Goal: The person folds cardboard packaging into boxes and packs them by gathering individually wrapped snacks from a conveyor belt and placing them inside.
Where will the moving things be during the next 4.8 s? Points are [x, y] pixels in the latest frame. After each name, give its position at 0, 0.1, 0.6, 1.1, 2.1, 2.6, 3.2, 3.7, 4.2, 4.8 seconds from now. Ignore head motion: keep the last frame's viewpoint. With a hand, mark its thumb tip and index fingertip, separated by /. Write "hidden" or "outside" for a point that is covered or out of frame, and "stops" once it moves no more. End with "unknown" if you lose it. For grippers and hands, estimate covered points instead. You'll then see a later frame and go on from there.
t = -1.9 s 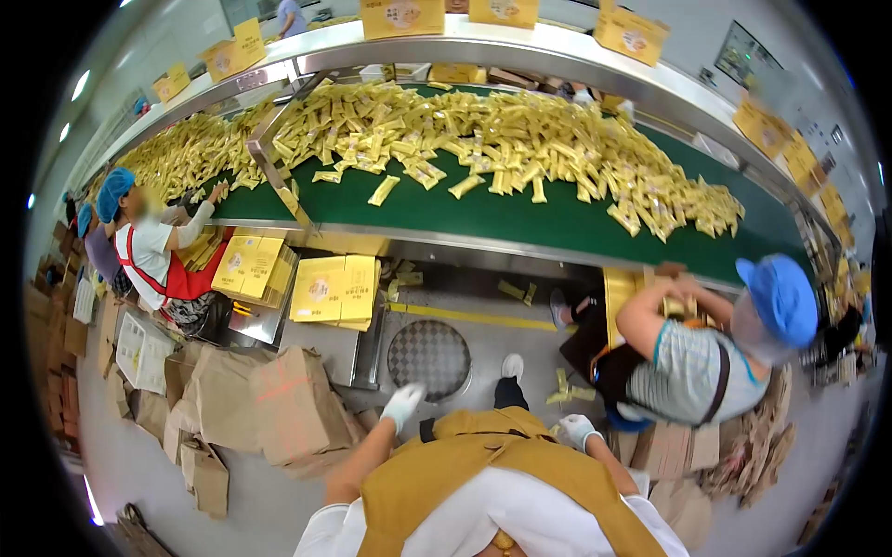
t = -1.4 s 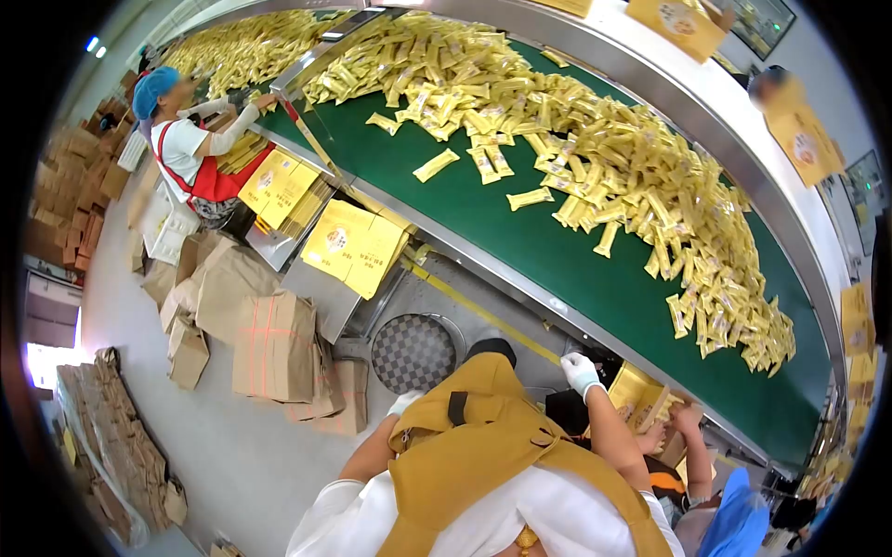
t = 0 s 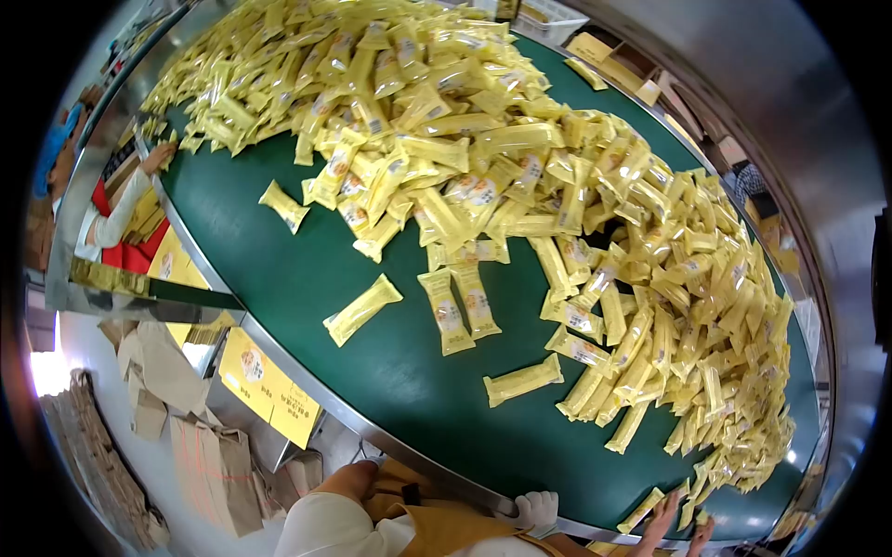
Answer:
heap of yellow wrapped snacks: hidden hidden hidden hidden [582, 281] [582, 281] [572, 306] [546, 342] [523, 377] [523, 377]
left hand: [387, 479]/[380, 472] [382, 473]/[374, 467] [356, 448]/[349, 442] [343, 439]/[335, 435] [322, 459]/[326, 446] [356, 216]/[352, 187] [474, 224]/[459, 201] [547, 356]/[530, 321] [437, 454]/[442, 386] [293, 428]/[275, 404]
right hand: [499, 510]/[519, 503] [499, 511]/[519, 505] [498, 513]/[521, 515] [488, 514]/[493, 517] [523, 533]/[523, 531] [689, 438]/[698, 427] [674, 370]/[688, 366] [578, 381]/[607, 362] [600, 467]/[626, 458] [569, 482]/[579, 472]

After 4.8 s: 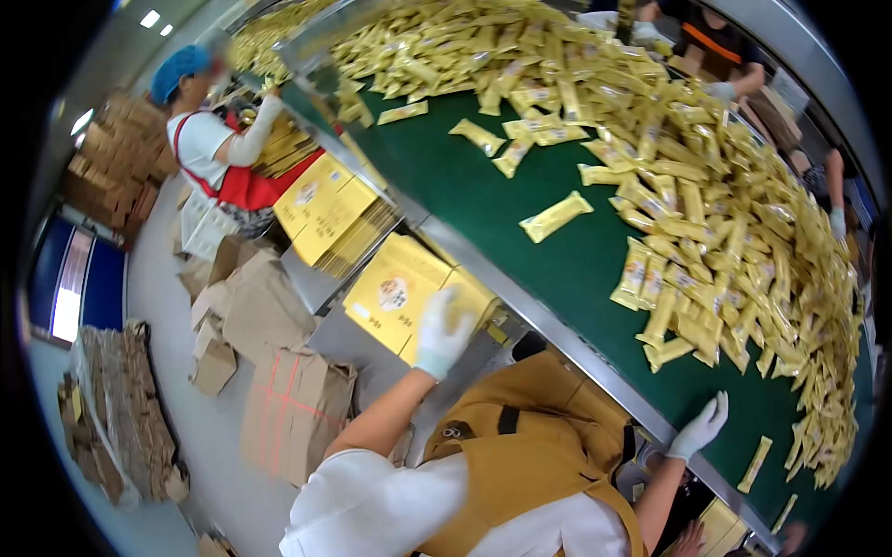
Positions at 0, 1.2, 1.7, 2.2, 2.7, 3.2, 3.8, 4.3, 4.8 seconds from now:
stack of flat yellow cartons: [411, 297] [418, 306] [417, 305] [400, 334] [445, 315] [675, 409] [682, 349] [673, 348] [670, 343]
left hand: [470, 321]/[455, 293] [401, 336]/[414, 336] [398, 338]/[412, 336] [373, 374]/[392, 365] [417, 406]/[431, 358] [560, 328]/[594, 314] [586, 337]/[600, 267] [592, 335]/[602, 248] [596, 326]/[590, 258]
right hand: [715, 400]/[721, 392] [583, 456]/[603, 431] [645, 447]/[645, 440] [561, 397]/[557, 392] [515, 414]/[526, 353] [706, 489]/[712, 442] [715, 449]/[723, 427] [703, 402]/[702, 404] [721, 407]/[723, 396]

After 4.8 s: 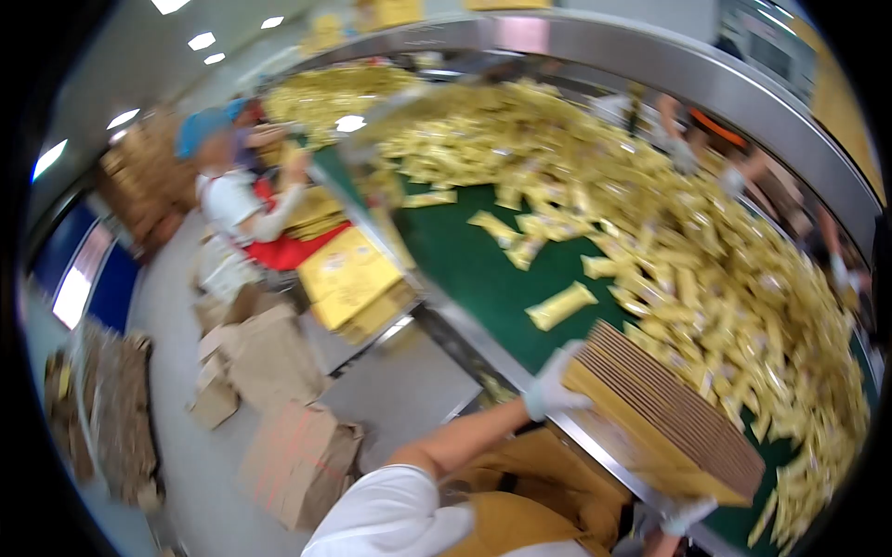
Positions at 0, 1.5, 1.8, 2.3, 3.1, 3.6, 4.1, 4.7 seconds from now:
stack of flat yellow cartons: [659, 418] [656, 400] [629, 452] [549, 496] [552, 495] [552, 495] [549, 496] [542, 499]
left hand: [588, 404]/[586, 344] [585, 354]/[583, 329] [577, 390]/[584, 371] [518, 448]/[518, 446] [518, 448]/[520, 449] [530, 427]/[533, 437] [542, 418]/[545, 416] [544, 431]/[533, 410]
right hand: [710, 473]/[714, 463] [714, 464]/[729, 453] [705, 505]/[705, 486] [627, 527]/[613, 516] [618, 519]/[607, 519] [617, 525]/[600, 526] [638, 503]/[633, 497] [627, 504]/[624, 496]

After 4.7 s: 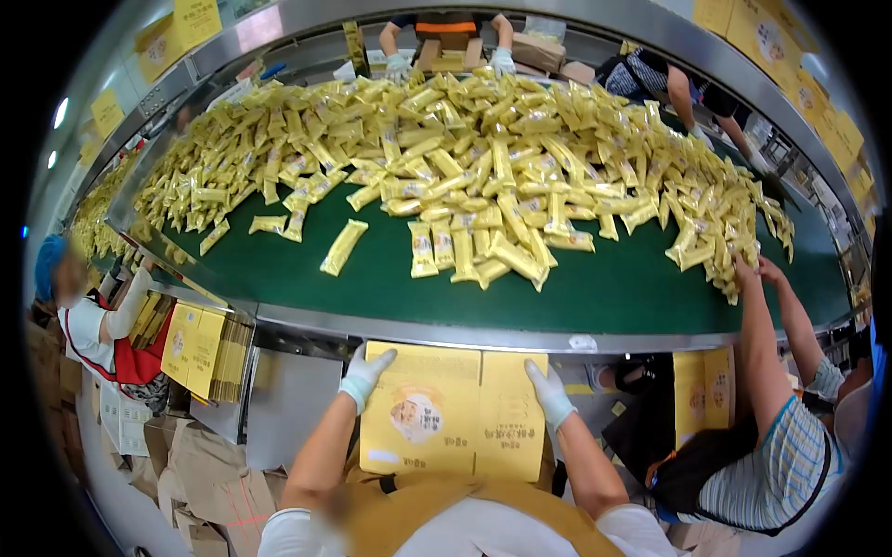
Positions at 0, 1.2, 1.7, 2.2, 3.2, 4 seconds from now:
stack of flat yellow cartons: [454, 412] [454, 413] [455, 410] [455, 410] [450, 409] [372, 386]
heap of yellow wrapped snacks: [481, 237] [481, 237] [481, 237] [473, 238] [445, 251] [445, 251]
left hand: [394, 352]/[380, 344] [397, 358]/[389, 349] [332, 269]/[317, 247] [457, 226]/[443, 197] [376, 361]/[362, 346] [400, 487]/[435, 483]
right hand: [527, 364]/[523, 360] [528, 371]/[523, 364] [615, 269]/[619, 260] [509, 226]/[525, 205] [528, 374]/[554, 358] [580, 402]/[589, 372]

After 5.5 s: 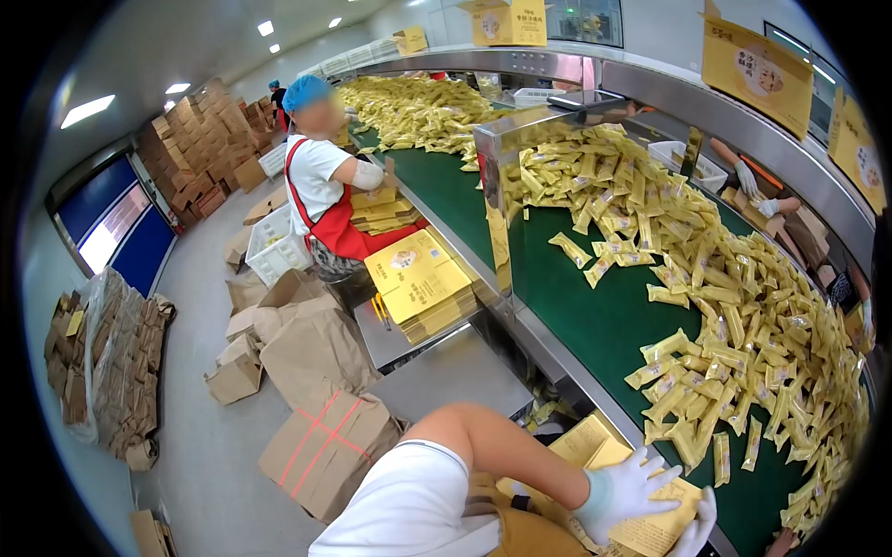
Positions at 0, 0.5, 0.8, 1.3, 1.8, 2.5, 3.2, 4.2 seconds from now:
yellow cardboard box: [655, 518] [645, 510] [627, 503] [634, 495] [628, 486] [617, 496] stops
left hand: [603, 538]/[678, 494] [621, 481]/[642, 484] [602, 482]/[596, 479] [617, 478]/[628, 442] [625, 442]/[640, 413] [690, 418]/[710, 381] [664, 388]/[682, 371] [660, 394]/[671, 377]
right hand: [697, 521]/[706, 501] [690, 535]/[711, 522] [643, 517]/[697, 499] [651, 517]/[706, 495] [677, 483]/[698, 472] [710, 406]/[734, 388] [706, 430]/[729, 410] [723, 499]/[737, 485]

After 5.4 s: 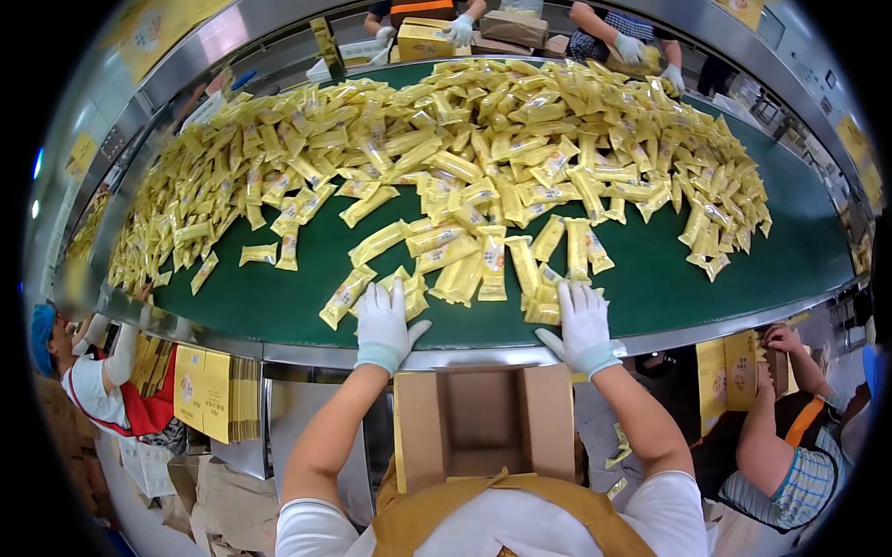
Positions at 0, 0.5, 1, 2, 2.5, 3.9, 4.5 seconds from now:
handful of yellow snack packets: [401, 294] [392, 300] [378, 303] [352, 327] [399, 367] [483, 393] [483, 393]
handful of yellow snack packets: [546, 297] [576, 258] [563, 282] [608, 310] [485, 449] stops
handful of yellow snack packets: hidden hidden hidden hidden hidden [447, 248] [439, 301]
handful of yellow snack packets: hidden hidden hidden hidden hidden [511, 258] [532, 303]
left hand: [418, 317]/[391, 275] [409, 329]/[363, 286] [392, 335]/[355, 286] [309, 303]/[354, 284] [329, 347]/[408, 320] [477, 279]/[452, 232] [436, 293]/[419, 271]
right hand: [549, 326]/[567, 283] [552, 248]/[562, 239] [561, 319]/[574, 276] [638, 280]/[599, 274] [501, 474]/[479, 428] [491, 272]/[505, 225] [543, 306]/[550, 276]

